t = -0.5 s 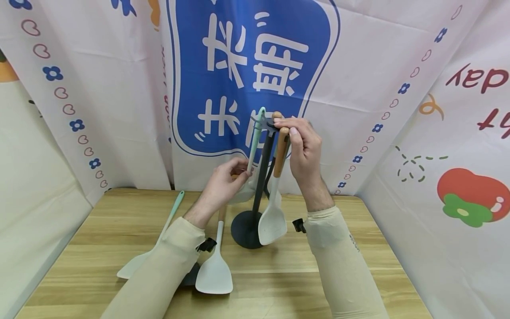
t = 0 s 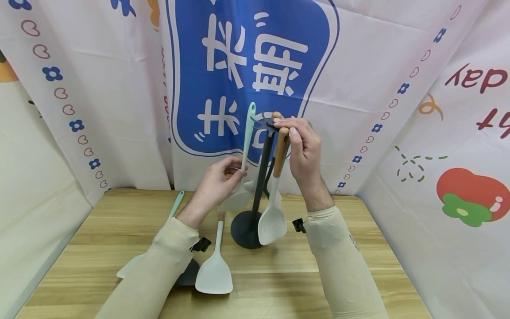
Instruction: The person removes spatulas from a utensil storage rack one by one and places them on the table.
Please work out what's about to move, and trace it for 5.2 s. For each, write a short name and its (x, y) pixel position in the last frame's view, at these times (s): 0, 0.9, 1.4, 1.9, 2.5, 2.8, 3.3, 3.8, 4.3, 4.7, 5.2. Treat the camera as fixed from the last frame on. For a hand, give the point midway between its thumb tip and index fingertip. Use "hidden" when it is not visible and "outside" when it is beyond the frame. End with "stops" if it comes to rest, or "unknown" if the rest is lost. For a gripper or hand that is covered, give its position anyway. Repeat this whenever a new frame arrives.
cream spatula with mint handle: (244, 162) (223, 162) (207, 167) (180, 170) (152, 175) (142, 180) (130, 188) (124, 199) (123, 209) (124, 220) (128, 229)
left hand: (239, 168) (217, 167) (203, 170) (177, 171) (148, 176) (139, 180) (127, 188) (121, 197) (121, 206) (122, 215) (126, 222)

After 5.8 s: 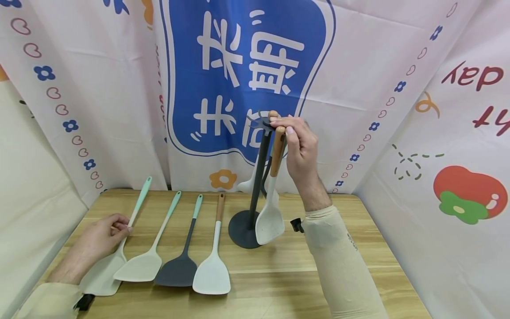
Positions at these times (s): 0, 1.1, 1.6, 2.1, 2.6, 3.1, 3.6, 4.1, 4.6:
left hand: (124, 225) (129, 231) (130, 228) (138, 209) (168, 203) (198, 201) (228, 199) (247, 195) (263, 192)

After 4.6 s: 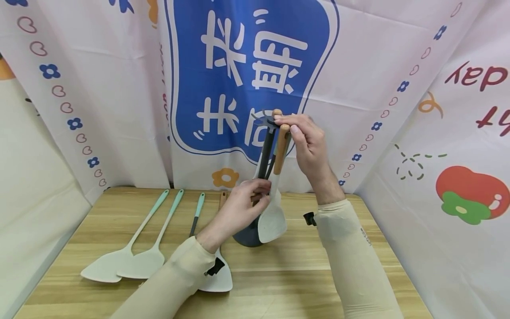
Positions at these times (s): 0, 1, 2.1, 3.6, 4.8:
white spatula with wooden handle: (275, 186) (273, 195) (246, 197) (158, 172) (99, 184)
left hand: (266, 191) (268, 200) (239, 204) (158, 176) (98, 184)

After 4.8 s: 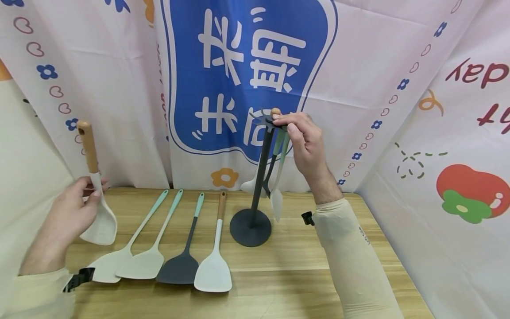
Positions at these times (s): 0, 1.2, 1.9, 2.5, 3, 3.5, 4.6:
white spatula with wooden handle: (97, 184) (99, 208) (112, 221) (113, 229) (115, 232) stops
left hand: (96, 185) (94, 209) (106, 218) (108, 225) (111, 225) (136, 206) (213, 194)

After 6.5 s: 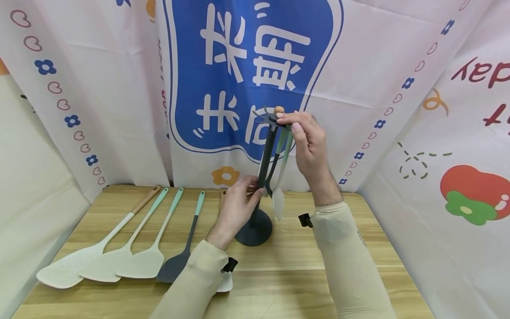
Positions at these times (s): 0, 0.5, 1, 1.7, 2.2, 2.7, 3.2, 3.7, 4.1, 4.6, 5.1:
cream spatula with mint handle: (281, 174) (281, 174) (281, 174) (282, 175) (284, 176) (286, 176) (293, 175) (295, 182) (295, 190) (292, 204) (289, 216)
right hand: (281, 123) (288, 124) (285, 147) (273, 171) (276, 173) (278, 174) (284, 174) (287, 179) (288, 187) (285, 200) (281, 211)

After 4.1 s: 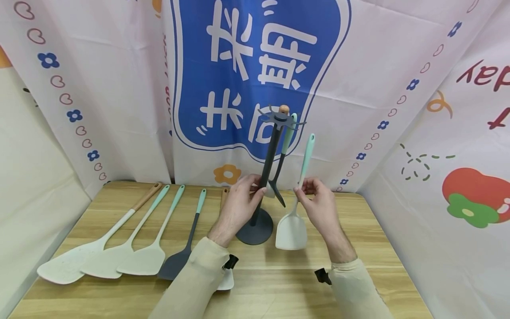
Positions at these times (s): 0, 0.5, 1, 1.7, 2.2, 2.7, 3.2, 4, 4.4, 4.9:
cream spatula with mint handle: (299, 190) (295, 204) (291, 216) (285, 229) (285, 234) stops
right hand: (291, 187) (288, 200) (283, 211) (277, 224) (273, 228) (278, 218) (276, 201) (275, 175) (272, 164) (272, 161)

